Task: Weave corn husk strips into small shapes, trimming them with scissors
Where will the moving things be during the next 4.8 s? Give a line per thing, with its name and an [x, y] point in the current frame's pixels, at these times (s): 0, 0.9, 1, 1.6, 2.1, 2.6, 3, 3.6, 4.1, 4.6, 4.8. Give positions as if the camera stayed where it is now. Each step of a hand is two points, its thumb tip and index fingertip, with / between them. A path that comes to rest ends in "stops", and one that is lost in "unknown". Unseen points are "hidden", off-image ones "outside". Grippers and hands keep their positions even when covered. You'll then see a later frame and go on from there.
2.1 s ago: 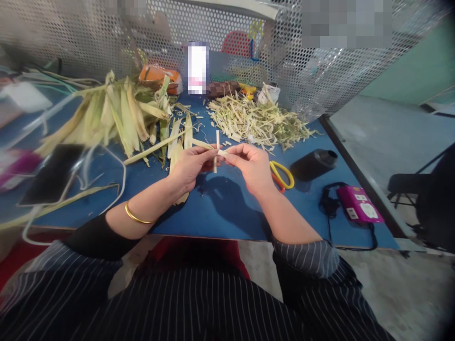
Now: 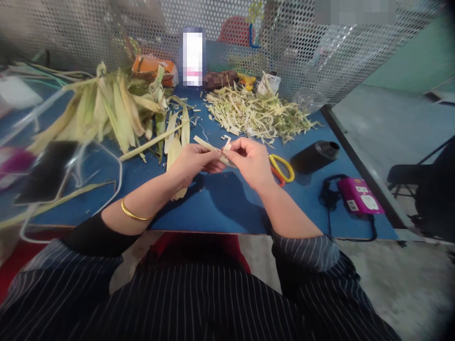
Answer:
left hand: [225, 153]/[224, 159] [227, 157]/[225, 156] [225, 153]/[224, 154] [223, 149]/[221, 150] [224, 150]/[222, 152] [226, 151]/[224, 154] [226, 153]/[225, 157] [225, 155]/[223, 158] [224, 154]/[222, 157] [226, 158]/[222, 165] [223, 154]/[221, 157]
right hand: [225, 151]/[229, 155] [226, 149]/[230, 152] [227, 147]/[230, 149] [226, 150]/[223, 153] [232, 147]/[225, 130] [232, 149]/[228, 154] [232, 152]/[230, 157] [227, 153]/[227, 159] [230, 152]/[225, 155] [225, 155]/[229, 161] [226, 152]/[225, 152]

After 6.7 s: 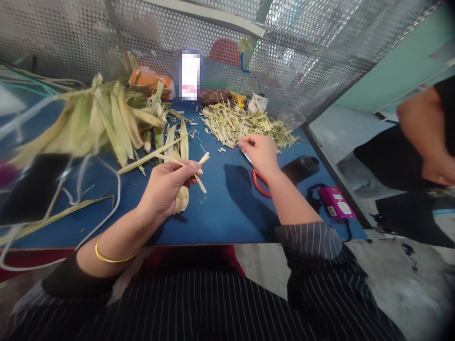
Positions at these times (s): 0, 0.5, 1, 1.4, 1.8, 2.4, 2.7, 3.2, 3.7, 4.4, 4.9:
woven corn husk piece: [196, 170] [193, 168] [192, 168] [181, 161] [184, 161] [186, 162] [187, 162] [195, 166] [222, 190] [220, 183] [219, 182]
tangled white thread: hidden hidden hidden hidden hidden hidden hidden hidden [247, 181] [254, 187] [246, 174]
left hand: [200, 166]/[200, 169] [197, 164]/[198, 166] [197, 162]/[197, 165] [185, 154]/[185, 155] [187, 155]/[188, 157] [190, 157]/[189, 158] [191, 158]/[191, 159] [198, 161]/[196, 162] [225, 185]/[231, 187] [224, 179]/[224, 181] [222, 178]/[222, 179]
right hand: [241, 143]/[239, 146] [243, 108]/[241, 115] [271, 114]/[269, 120] [273, 108]/[267, 111] [250, 135]/[251, 137] [263, 128]/[261, 132] [278, 117]/[277, 125] [287, 123]/[287, 131] [232, 207]/[231, 206] [284, 193]/[289, 183] [245, 151]/[247, 154]

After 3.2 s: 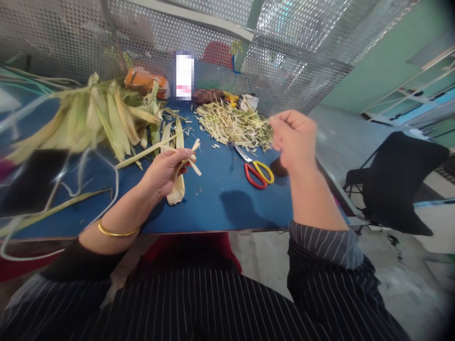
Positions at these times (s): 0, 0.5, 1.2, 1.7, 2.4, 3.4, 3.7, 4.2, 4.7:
woven corn husk piece: [191, 157] [216, 181] [214, 174] [212, 173] [213, 180] [200, 171] stops
red and yellow scissors: [254, 167] [254, 167] [254, 167] [254, 167] [254, 167] [254, 167] [253, 163] [274, 187] [249, 207]
tangled white thread: hidden [239, 171] [245, 177] [239, 168] [233, 185] [240, 177] stops
left hand: [193, 152]/[192, 154] [218, 176]/[224, 177] [218, 170]/[217, 172] [216, 169]/[216, 171] [215, 175]/[219, 179] [202, 169]/[205, 168] stops
right hand: [272, 117]/[272, 125] [225, 197]/[225, 196] [273, 182]/[277, 174] [238, 146]/[240, 149] [224, 181]/[223, 182] [259, 177]/[260, 173] [263, 174]/[264, 158] [274, 185]/[261, 183] [255, 194]/[239, 207]

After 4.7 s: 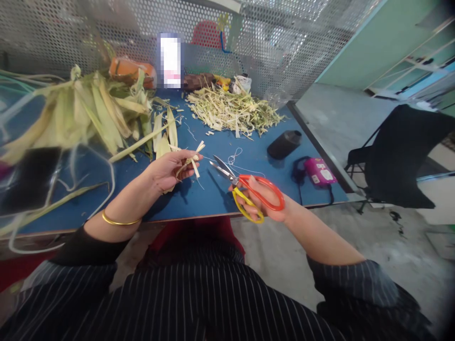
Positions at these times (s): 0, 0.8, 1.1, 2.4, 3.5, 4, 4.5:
woven corn husk piece: [193, 158] [189, 152] [197, 146] [186, 132] [190, 137] stops
red and yellow scissors: [244, 189] [221, 181] stops
black thread spool: [284, 145] [284, 145] [284, 145] [284, 145] [288, 120] stops
tangled white thread: [232, 159] [233, 158] [237, 155] [219, 136] [219, 136] [218, 137] [234, 137]
left hand: [196, 156]/[199, 155] [190, 149]/[194, 148] [199, 144]/[203, 143] [188, 130]/[192, 127] [192, 135]/[197, 133] stops
right hand: [248, 175]/[234, 190] [226, 177]/[229, 171] [242, 157]/[241, 159] [262, 137]/[258, 141] [282, 117]/[301, 111] [230, 135]/[228, 132] [246, 132]/[247, 133]

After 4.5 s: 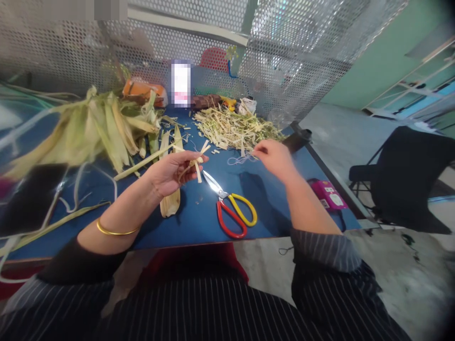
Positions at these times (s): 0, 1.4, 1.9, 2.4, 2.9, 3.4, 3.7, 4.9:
woven corn husk piece: [198, 160] [203, 168] [206, 169] [206, 167] [204, 163] [213, 172] [214, 174] [218, 187]
tangled white thread: [241, 158] [262, 161] stops
left hand: [200, 157]/[205, 157] [205, 165]/[211, 165] [207, 166]/[211, 166] [208, 163]/[209, 163] [208, 161]/[206, 162] [217, 170]/[218, 173] [216, 171]/[217, 173] [224, 182]/[222, 184]
right hand: [253, 153]/[254, 154] [222, 168]/[217, 157] [220, 159]/[222, 163] [231, 151]/[230, 155] [255, 149]/[255, 154] [226, 163]/[226, 167] [219, 171]/[217, 164] [216, 168]/[217, 163]

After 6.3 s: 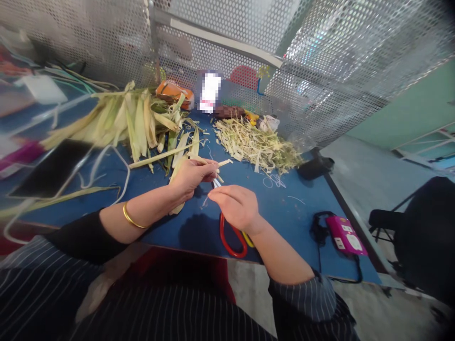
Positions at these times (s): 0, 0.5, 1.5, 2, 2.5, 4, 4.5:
woven corn husk piece: [215, 170] [228, 206] [220, 171] [219, 174] [215, 170] [221, 173] [221, 174]
left hand: [219, 166]/[219, 167] [232, 212]/[233, 213] [222, 167]/[223, 168] [223, 172]/[225, 172] [221, 168]/[220, 169] [226, 172]/[224, 170] [224, 175]/[223, 174]
right hand: [216, 200]/[205, 201] [231, 175]/[232, 167] [238, 187]/[228, 192] [241, 184]/[241, 188] [225, 183]/[224, 190] [235, 173]/[233, 180] [222, 188]/[220, 195]

